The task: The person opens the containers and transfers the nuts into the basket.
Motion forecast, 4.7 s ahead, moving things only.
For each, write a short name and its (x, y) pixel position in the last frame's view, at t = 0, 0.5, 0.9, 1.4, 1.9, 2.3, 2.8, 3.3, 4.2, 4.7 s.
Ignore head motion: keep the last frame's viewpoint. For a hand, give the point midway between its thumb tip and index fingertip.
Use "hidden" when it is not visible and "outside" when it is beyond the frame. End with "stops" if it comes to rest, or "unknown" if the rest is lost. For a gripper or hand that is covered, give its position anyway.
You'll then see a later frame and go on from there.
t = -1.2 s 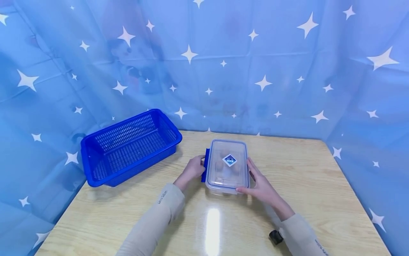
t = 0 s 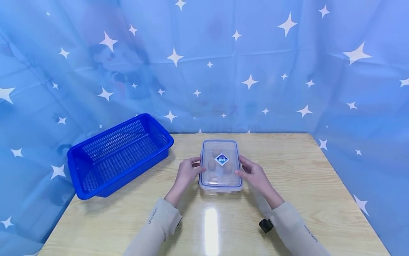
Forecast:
clear plastic lid with blue seal: (220, 164) (221, 164) (221, 162) (219, 159) (220, 154) (222, 149) (223, 144) (224, 138) (225, 146) (225, 141)
left hand: (208, 163) (208, 163) (208, 160) (206, 157) (207, 152) (208, 146) (208, 141) (207, 139) (208, 147) (209, 145)
right hand: (243, 163) (243, 162) (244, 162) (243, 158) (246, 151) (249, 147) (251, 143) (256, 142) (255, 149) (254, 148)

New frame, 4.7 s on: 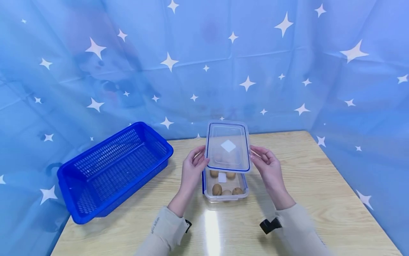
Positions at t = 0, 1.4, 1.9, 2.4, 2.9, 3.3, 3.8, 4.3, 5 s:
clear plastic lid with blue seal: (228, 146) (264, 153) (271, 159) (275, 164) (274, 168) stops
left hand: (212, 152) (252, 163) (264, 169) (271, 174) (271, 177) (272, 178) (276, 176) (270, 167) (245, 160)
right hand: (258, 152) (293, 159) (300, 162) (303, 165) (300, 168) (299, 170) (299, 166) (289, 160) (265, 164)

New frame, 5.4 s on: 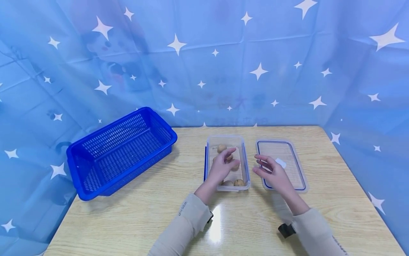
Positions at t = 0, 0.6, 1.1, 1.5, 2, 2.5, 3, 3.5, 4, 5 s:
walnut: (235, 166) (235, 166) (235, 165) (238, 172) (238, 174) (239, 174) (239, 173) (238, 170) (234, 161) (180, 129)
left hand: (243, 153) (241, 158) (243, 165) (245, 171) (246, 174) (246, 173) (246, 173) (245, 170) (240, 161) (184, 128)
right hand: (260, 162) (250, 170) (247, 174) stops

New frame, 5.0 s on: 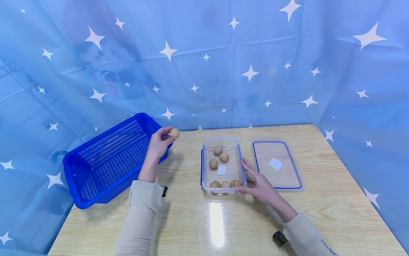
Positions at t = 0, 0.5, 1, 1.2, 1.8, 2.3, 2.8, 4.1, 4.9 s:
walnut: (174, 133) (163, 141) (166, 145) (166, 147) hidden hidden hidden (164, 152) (164, 152)
left hand: (179, 132) (166, 139) (170, 144) (169, 144) (169, 143) (171, 139) (175, 137) (216, 153) (232, 163)

